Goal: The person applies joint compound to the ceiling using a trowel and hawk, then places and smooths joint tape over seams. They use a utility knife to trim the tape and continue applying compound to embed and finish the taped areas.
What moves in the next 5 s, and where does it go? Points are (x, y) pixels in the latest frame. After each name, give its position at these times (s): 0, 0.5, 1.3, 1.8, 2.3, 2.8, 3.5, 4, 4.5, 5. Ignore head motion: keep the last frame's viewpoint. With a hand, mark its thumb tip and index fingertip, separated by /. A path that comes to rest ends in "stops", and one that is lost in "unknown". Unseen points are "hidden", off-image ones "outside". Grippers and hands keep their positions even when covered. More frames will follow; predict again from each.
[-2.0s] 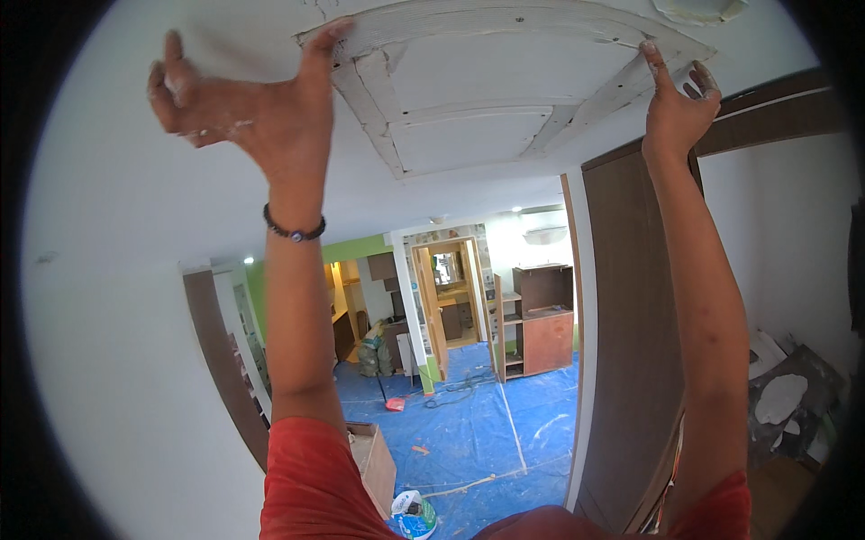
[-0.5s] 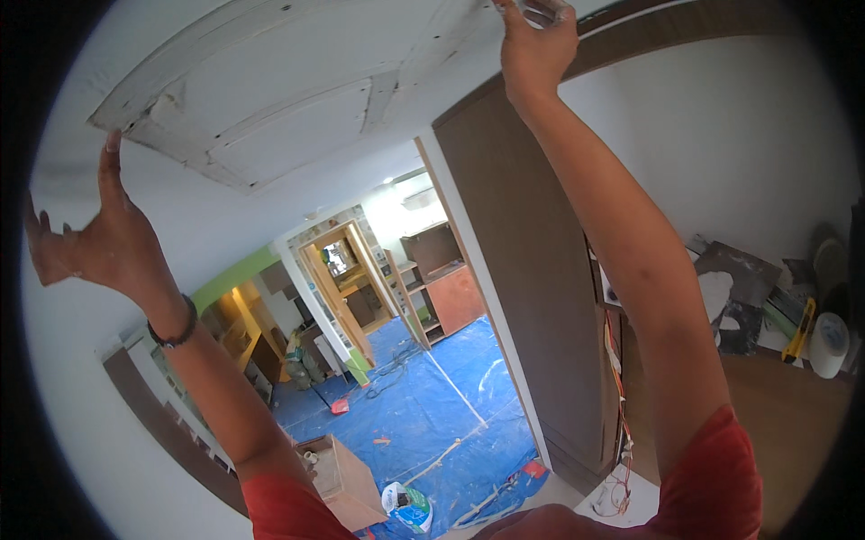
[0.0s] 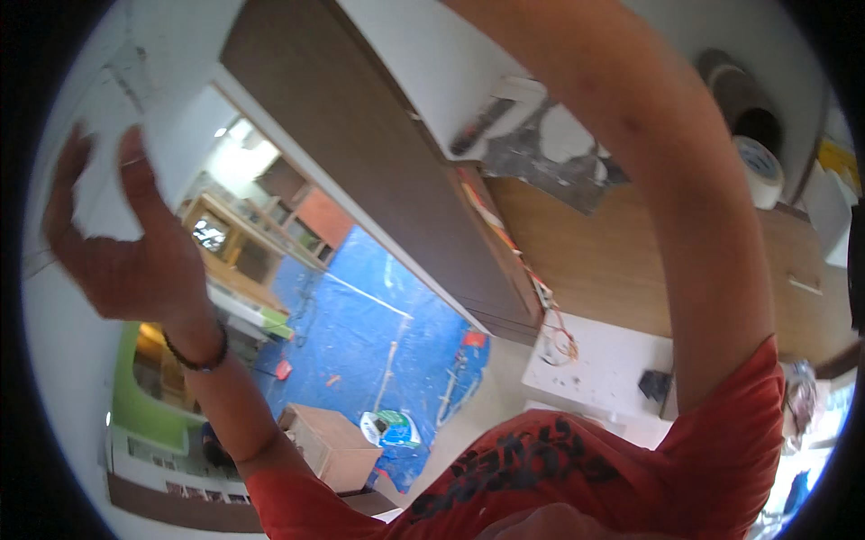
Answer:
yellow utility knife: (717, 160) (717, 160) (719, 151) (460, 49) outside hidden hidden hidden hidden hidden
left hand: (147, 142)/(96, 148) (533, 186)/(530, 162) (509, 246)/(517, 218) (451, 101)/(441, 52) (204, 1)/outside unknown

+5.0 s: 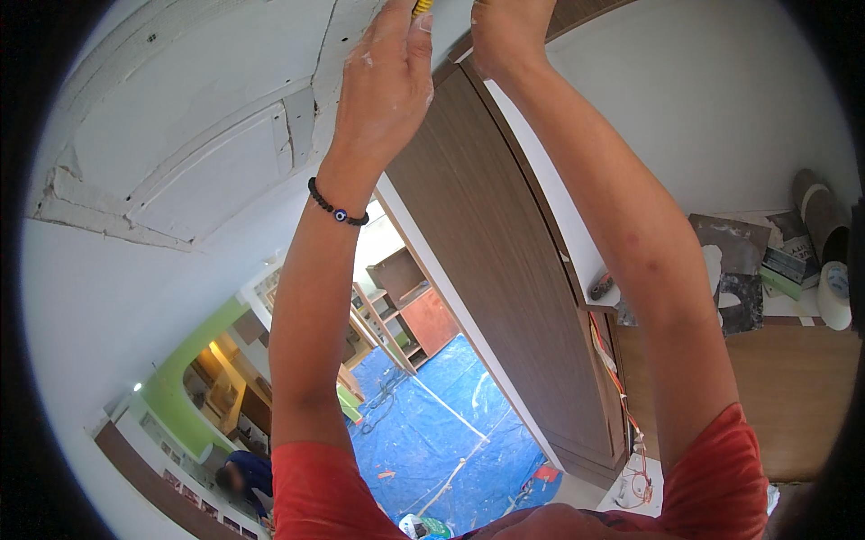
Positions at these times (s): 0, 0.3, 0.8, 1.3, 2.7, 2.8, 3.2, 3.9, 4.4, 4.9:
left hand: (423, 16)/outside (424, 16)/outside (420, 10)/outside (416, 14)/outside (413, 26)/(412, 2) (409, 29)/(409, 9) (404, 34)/(402, 13) (403, 34)/(397, 11) (393, 36)/outside (391, 34)/outside

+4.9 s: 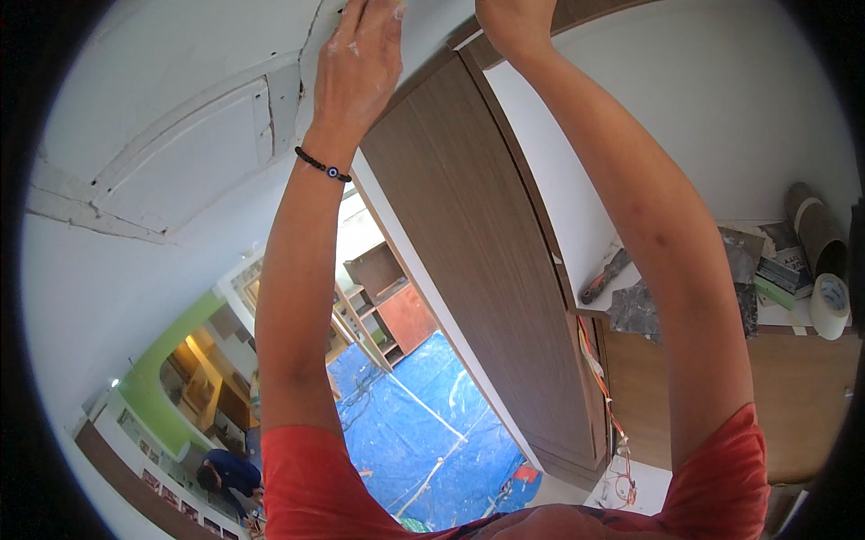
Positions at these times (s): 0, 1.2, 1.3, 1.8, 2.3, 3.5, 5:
yellow utility knife: hidden (418, 49) (438, 63) (525, 204) (612, 240) (623, 266) (623, 266)
light gray metal scraper plate: hidden (635, 308) (635, 308) (635, 308) (635, 308) (639, 310) (695, 307)
dark metal scraper plate: (746, 308) (746, 308) (746, 308) (746, 308) (746, 308) (756, 318) (763, 431)
left hand: (393, 8)/outside (389, 92)/(404, 60) (400, 103)/(416, 73) (493, 223)/(509, 202) (609, 255)/(608, 233) (619, 311)/(604, 303) (655, 310)/(673, 306)
right hand: outside outside outside (764, 130)/(761, 112) (797, 225)/(794, 221) (747, 311)/(763, 284) (755, 431)/(742, 429)

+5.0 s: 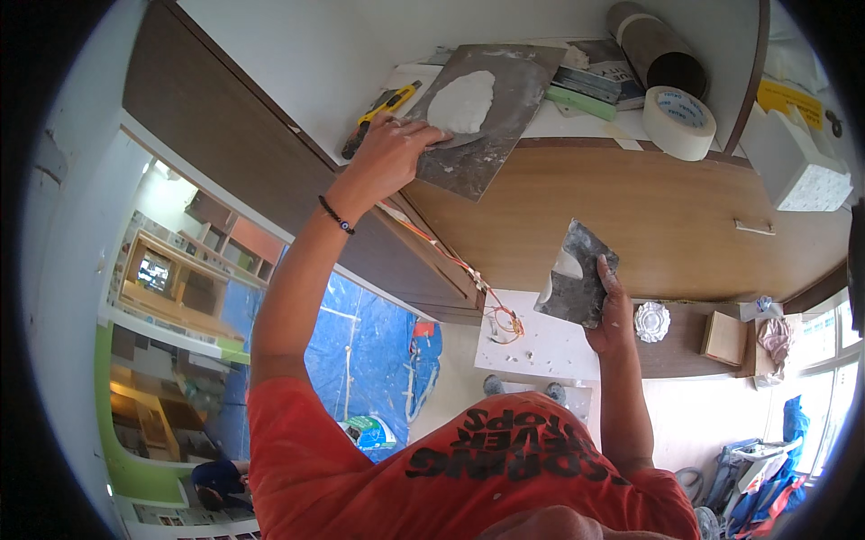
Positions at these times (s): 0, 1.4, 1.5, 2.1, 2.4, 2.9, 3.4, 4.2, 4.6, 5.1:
light gray metal scraper plate: (443, 131) (363, 367) (373, 375) (355, 346) (105, 434) hidden hidden hidden hidden hidden
dark metal scraper plate: (577, 274) (465, 299) (462, 300) (419, 366) (422, 342) (405, 329) (397, 332) (419, 312) (393, 313) (398, 313)
left hand: (419, 144)/(443, 135) (379, 378)/(376, 360) (374, 385)/(373, 367) (358, 335)/(360, 318) (138, 408)/(117, 391) unknown
right hand: (602, 258)/(586, 255) (519, 265)/(492, 260) (520, 263)/(493, 257) (425, 314)/(425, 304) (439, 286)/(441, 292) (439, 254)/(448, 239) (449, 243)/(453, 239) (466, 245)/(468, 244) (438, 251)/(443, 248) (450, 251)/(453, 247)

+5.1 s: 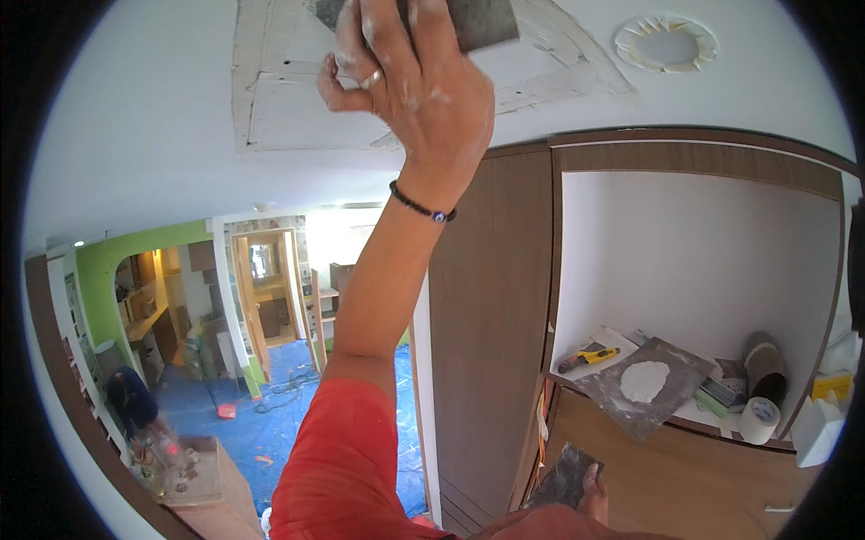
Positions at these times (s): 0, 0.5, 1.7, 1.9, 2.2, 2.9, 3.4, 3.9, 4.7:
light gray metal scraper plate: (426, 13) (523, 64) (552, 445) (543, 476) (498, 452) (537, 459) (426, 90) outside outside
dark metal scraper plate: (566, 478) (582, 485) (569, 452) (576, 449) (592, 462) (568, 495) (588, 471) (611, 468) (620, 474)
left hand: (422, 39)/outside (520, 93)/(542, 42) (545, 471)/(562, 446) (524, 499)/(550, 483) (493, 466)/(502, 453) (527, 452)/(534, 447) (445, 128)/(399, 66) (449, 25)/outside (428, 25)/outside
right hand: (593, 465)/(587, 466) (609, 468)/(602, 469) (600, 441)/(575, 432) (589, 446)/(565, 441) (623, 451)/(603, 442) (583, 474)/(575, 471) (616, 449)/(611, 443) (637, 451)/(631, 451) (647, 460)/(634, 460)

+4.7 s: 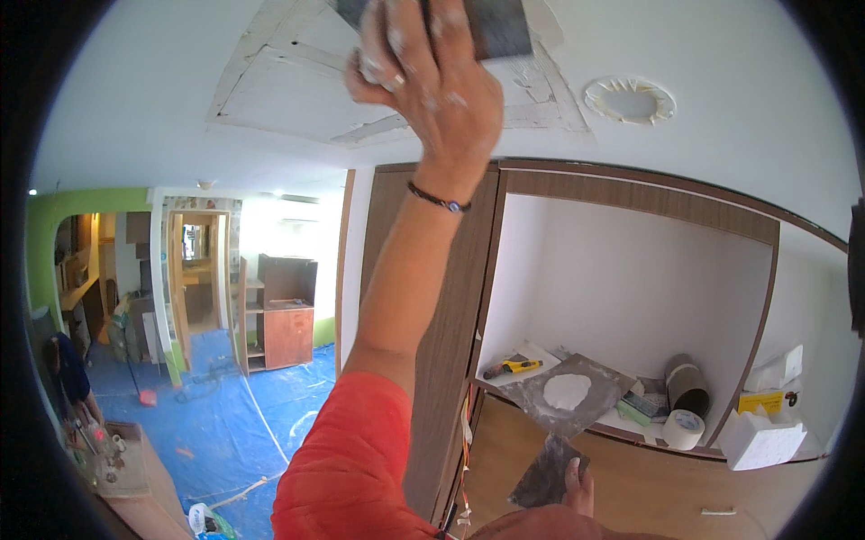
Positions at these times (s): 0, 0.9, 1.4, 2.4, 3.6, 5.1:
light gray metal scraper plate: (446, 16) (441, 24) (521, 169) (470, 424) (418, 217) (539, 142)
dark metal scraper plate: (549, 472) (544, 481) (542, 487) (573, 439) (551, 320) (597, 161)
left hand: (438, 45)/outside (446, 24)/outside (513, 194)/(523, 155) (456, 426)/(461, 417) (431, 248)/(427, 243) (545, 158)/(564, 140)
right hand: (574, 459)/(561, 460) (571, 466)/(558, 465) (570, 471)/(559, 469) (608, 440)/(592, 422) (567, 331)/(556, 312) (569, 177)/(568, 164)

